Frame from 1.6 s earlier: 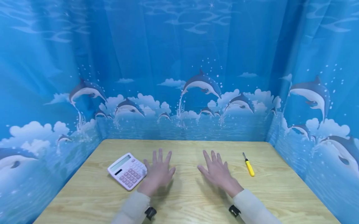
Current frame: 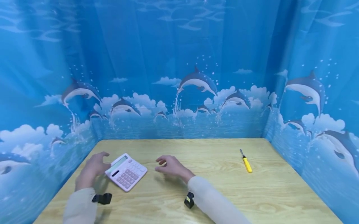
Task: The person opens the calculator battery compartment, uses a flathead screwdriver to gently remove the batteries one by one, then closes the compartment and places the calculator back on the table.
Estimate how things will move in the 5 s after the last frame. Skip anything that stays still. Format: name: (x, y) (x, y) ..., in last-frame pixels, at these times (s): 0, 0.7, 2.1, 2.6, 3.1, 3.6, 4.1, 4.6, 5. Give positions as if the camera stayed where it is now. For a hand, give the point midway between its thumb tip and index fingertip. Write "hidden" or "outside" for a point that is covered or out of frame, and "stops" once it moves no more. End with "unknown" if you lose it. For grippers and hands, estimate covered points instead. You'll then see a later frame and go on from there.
pink and white calculator: (126, 172) (126, 172) (132, 172) (134, 171) (137, 169) (133, 166) (130, 169) (130, 166) (135, 162)
left hand: (108, 160) (106, 165) (113, 169) (117, 164) (120, 161) (122, 159) (124, 157) (125, 154) (126, 149)
right hand: (155, 166) (145, 168) (147, 170) (147, 169) (146, 166) (133, 169) (135, 172) (138, 166) (143, 162)

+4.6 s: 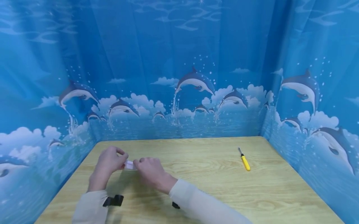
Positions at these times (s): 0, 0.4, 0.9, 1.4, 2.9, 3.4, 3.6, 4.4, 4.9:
pink and white calculator: (130, 166) (135, 162) (143, 160) (148, 157) (164, 154) (166, 153) (167, 153) (168, 152) (170, 157)
white battery cover: hidden hidden hidden hidden (159, 145) (162, 144) (163, 143) (165, 141) (168, 145)
left hand: (124, 155) (125, 150) (127, 151) (133, 157) (151, 158) (154, 153) (156, 152) stops
right hand: (137, 167) (142, 162) (149, 159) (156, 156) (171, 150) (175, 150) (176, 150) (179, 149) (179, 153)

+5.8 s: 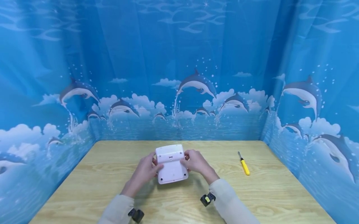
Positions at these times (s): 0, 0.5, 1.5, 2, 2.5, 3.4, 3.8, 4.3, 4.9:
pink and white calculator: (172, 164) (173, 168) (175, 175) (176, 178) (176, 181) (177, 183) stops
white battery cover: (170, 152) (171, 155) (174, 162) (174, 165) (174, 168) (175, 170) stops
left hand: (160, 160) (162, 163) (163, 168) (164, 170) (165, 174) (166, 175) stops
right hand: (180, 161) (182, 157) (183, 165) (184, 168) (183, 172) (184, 173) (184, 175) stops

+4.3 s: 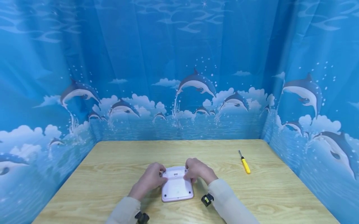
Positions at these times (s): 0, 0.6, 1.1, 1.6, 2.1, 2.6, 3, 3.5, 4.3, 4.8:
right hand: (185, 175) (185, 175) (185, 175) (185, 175) (185, 175) (185, 176) (184, 176) (184, 176) (183, 173) (175, 171)

